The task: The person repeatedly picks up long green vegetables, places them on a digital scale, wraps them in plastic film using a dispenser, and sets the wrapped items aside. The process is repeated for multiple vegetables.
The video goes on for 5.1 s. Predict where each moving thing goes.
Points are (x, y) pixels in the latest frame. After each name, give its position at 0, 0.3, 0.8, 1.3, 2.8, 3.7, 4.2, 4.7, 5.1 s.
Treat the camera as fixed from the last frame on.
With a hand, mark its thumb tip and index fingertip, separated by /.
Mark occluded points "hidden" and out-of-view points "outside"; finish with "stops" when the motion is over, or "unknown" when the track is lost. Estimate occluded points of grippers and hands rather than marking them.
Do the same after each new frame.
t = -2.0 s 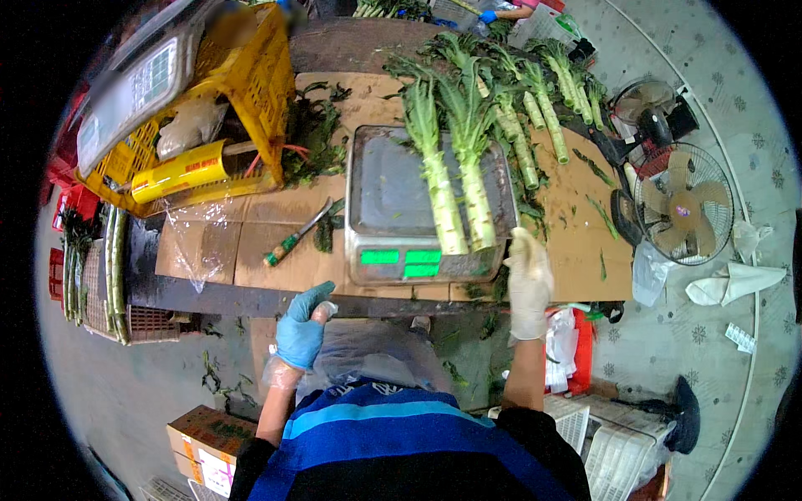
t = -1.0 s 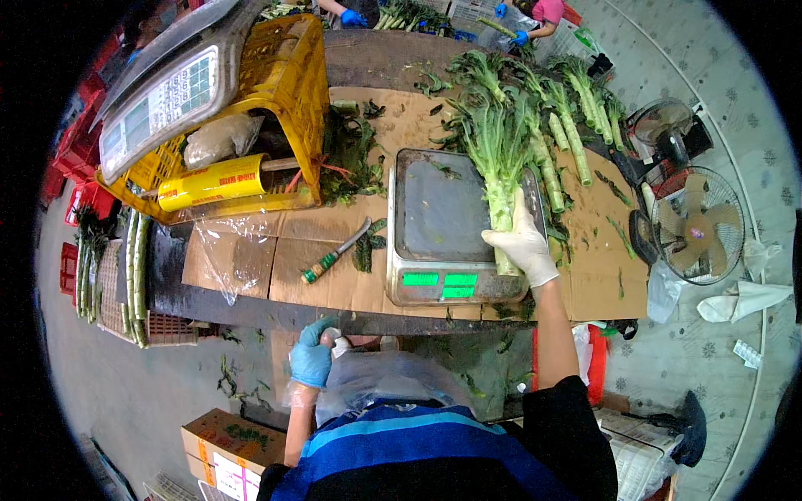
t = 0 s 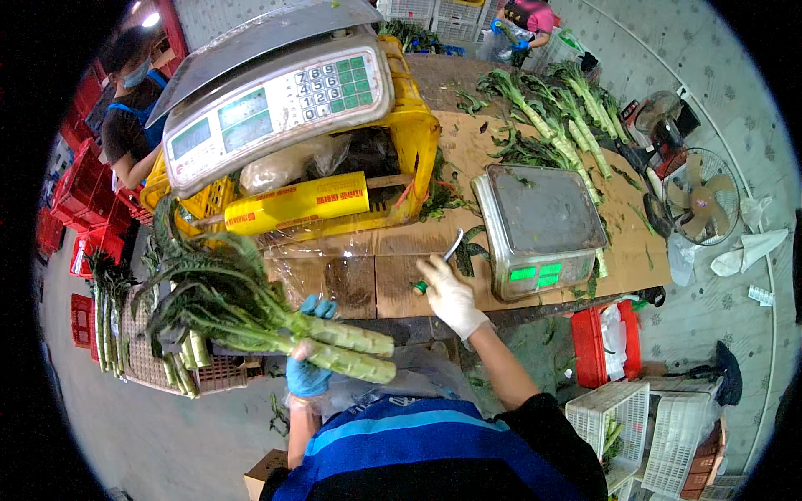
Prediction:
pair of leafy celtuce stalks: (269, 326) (241, 357) (277, 334) (301, 315) (294, 303) (306, 298) (302, 277) (299, 305) (303, 307)
green-handled knife: (439, 264) (433, 243) (453, 224) stops
left hand: (304, 345)/(313, 303) (273, 369)/(271, 332) (309, 341)/(309, 302) (312, 333)/(334, 294) (315, 329)/(321, 301) (344, 352)/(344, 353) (330, 278)/(324, 268) (342, 306)/(321, 285) (339, 328)/(316, 282)
right hand: (433, 288)/(425, 266) (435, 278)/(422, 267) (365, 315)/(349, 285) (348, 338)/(345, 323) (362, 364)/(342, 287) (367, 303)/(338, 262) (359, 285)/(346, 263) (355, 287)/(370, 273) (365, 297)/(366, 253)

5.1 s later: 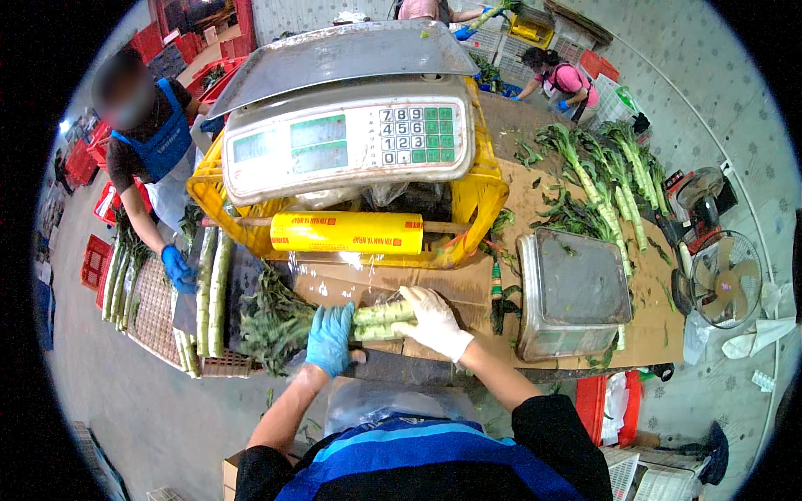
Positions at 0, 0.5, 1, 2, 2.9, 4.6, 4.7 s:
pair of leafy celtuce stalks: (332, 326) (333, 316) (337, 323) (341, 313) (354, 326) (280, 361) (269, 338)
left hand: (363, 352)/(350, 304) (324, 328)/(316, 288) (340, 320)/(337, 294) (361, 313)/(350, 295) (381, 344)/(369, 314) (320, 346)/(259, 316) (363, 362)/(294, 324)
right hand: (395, 330)/(406, 288) (405, 332)/(408, 278) (415, 286)/(430, 289) (409, 324)/(425, 272) (384, 334)/(383, 310) (336, 371)/(337, 349) (334, 357)/(336, 342)

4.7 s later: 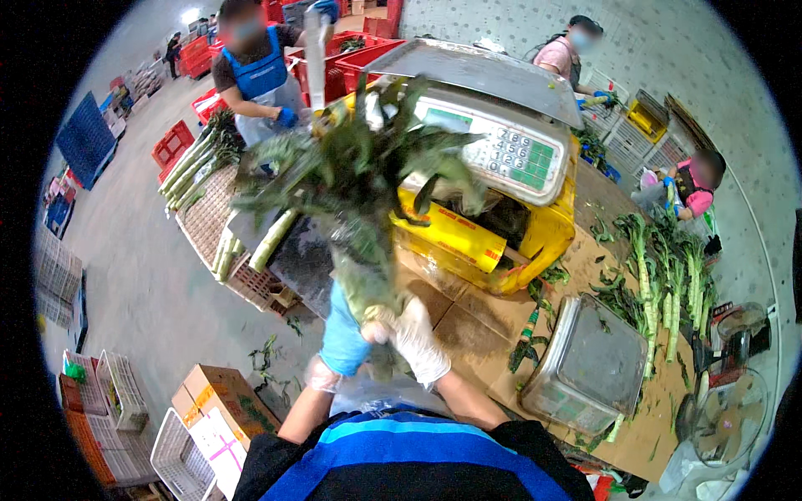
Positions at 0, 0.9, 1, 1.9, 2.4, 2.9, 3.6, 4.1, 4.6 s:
pair of leafy celtuce stalks: (357, 232) (278, 208) (281, 200) (274, 211) stops
single leafy celtuce stalk: (677, 313) (677, 313) (677, 313) (677, 313) (677, 313) (677, 313) (677, 313) (673, 330) (665, 406)
left hand: (392, 325)/(349, 269) (276, 239)/(259, 229) (282, 237)/(268, 224) (358, 337)/(357, 357) (330, 363)/(321, 360) (517, 380)/(507, 391) (542, 346)/(530, 359) (539, 341)/(527, 350) (574, 369)/(563, 377)
right hand: (370, 310)/(376, 302) (418, 334)/(407, 336) (425, 331)/(408, 336) (413, 331)/(401, 334) (424, 335)/(396, 329) (578, 392)/(559, 364) (657, 356)/(664, 353) (661, 361)/(657, 365) (637, 437)/(628, 425)

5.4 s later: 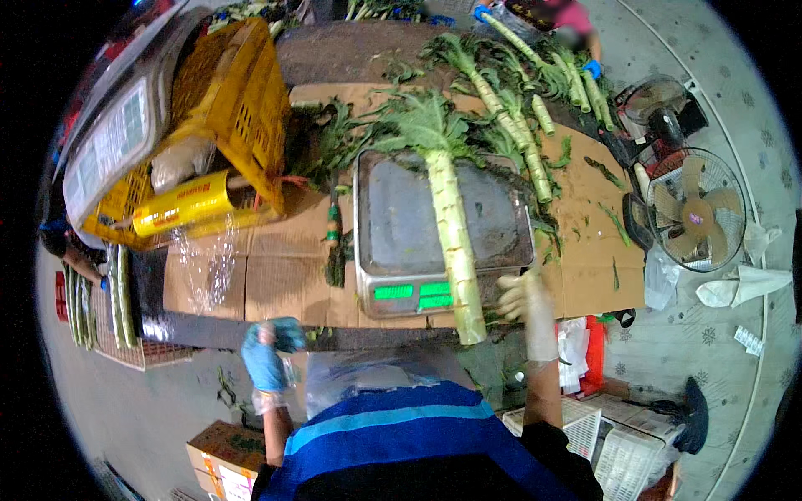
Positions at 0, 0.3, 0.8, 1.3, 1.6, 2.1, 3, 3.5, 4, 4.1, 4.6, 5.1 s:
single leafy celtuce stalk: (449, 213) (449, 213) (463, 199) (355, 199) (163, 164) (213, 284) (212, 276) (203, 295) (197, 302) (199, 284) (203, 376) (120, 336)
left hand: (264, 320)/(287, 324) (193, 318)/(197, 312) (196, 284)/(192, 276) (220, 272)/(214, 274) (215, 292)/(211, 291) (190, 322)/(202, 321) (220, 290)/(204, 269) (220, 310)/(203, 291) (209, 301)/(200, 282) (209, 270)/(210, 264) (221, 259)/(224, 254) (119, 353)/(132, 270)
right hand: (526, 269)/(501, 283) (520, 256)/(513, 249) (455, 240)/(476, 215) (360, 191)/(360, 177) (184, 249)/(184, 184) (271, 280)/(239, 257) (244, 258)/(246, 254) (222, 272)/(233, 273) (233, 339)/(225, 295) (225, 305)/(225, 262) (221, 393)/(230, 375) (178, 329)/(194, 326)

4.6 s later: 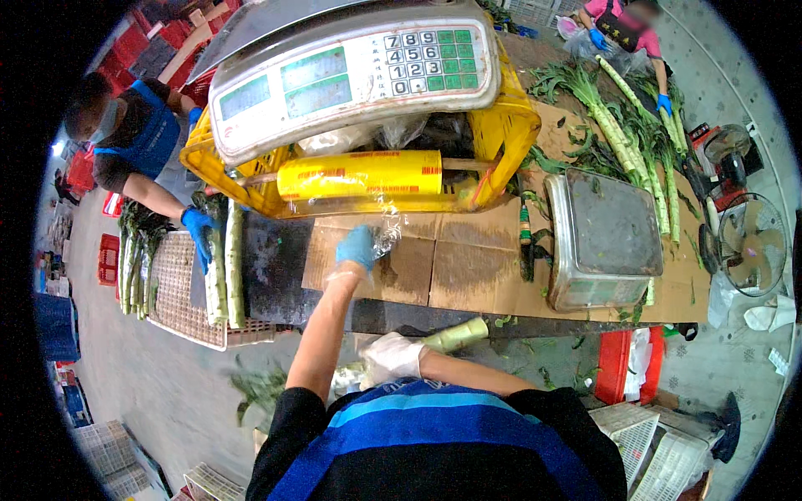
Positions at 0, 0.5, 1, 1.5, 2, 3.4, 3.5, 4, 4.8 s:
single leafy celtuce stalk: (363, 366) (303, 332) (293, 306) (197, 277) (204, 252) (223, 269) (223, 269) hidden hidden
left hand: (375, 241)/(374, 236) (312, 347)/(306, 238) (308, 280)/(300, 260) (296, 328)/(302, 325) (226, 301)/(223, 306) (356, 324)/(365, 338) (347, 322)/(354, 333) (510, 269)/(508, 275) (586, 215)/(574, 226)
right hand: (369, 383)/(375, 363) (368, 313)/(376, 310) (420, 304)/(423, 262) (306, 344)/(288, 290) (391, 307)/(391, 308) (399, 292)/(387, 304) (406, 297)/(391, 307) (619, 278)/(588, 275) (658, 231)/(664, 237)

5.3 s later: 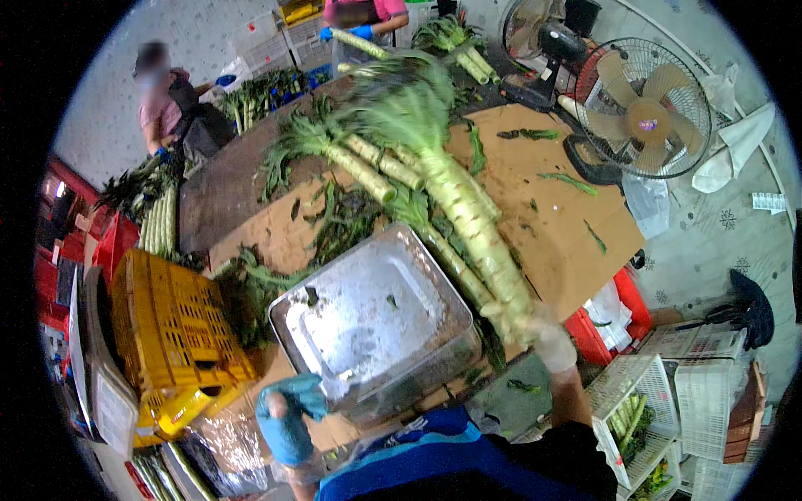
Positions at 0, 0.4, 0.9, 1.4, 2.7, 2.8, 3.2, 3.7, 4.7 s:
single thick leafy celtuce stalk: (461, 207) (371, 316) (382, 320) (380, 308) (235, 425) (252, 441) (240, 414) (245, 427) (284, 487)
left hand: (271, 399)/(299, 388) (268, 437)/(295, 426) (267, 470)/(286, 458) (250, 475)/(241, 475) (244, 423)/(237, 427) (257, 437)/(255, 439) (243, 430)/(228, 424) (261, 437)/(239, 427) (237, 441)/(236, 431)
right hand: (510, 322)/(490, 310) (451, 385)/(430, 390) (486, 330)/(477, 316) (391, 344)/(402, 298) (261, 443)/(243, 428) (262, 454)/(244, 439) (234, 405)/(237, 401) (219, 412)/(228, 408) outside/(282, 486)

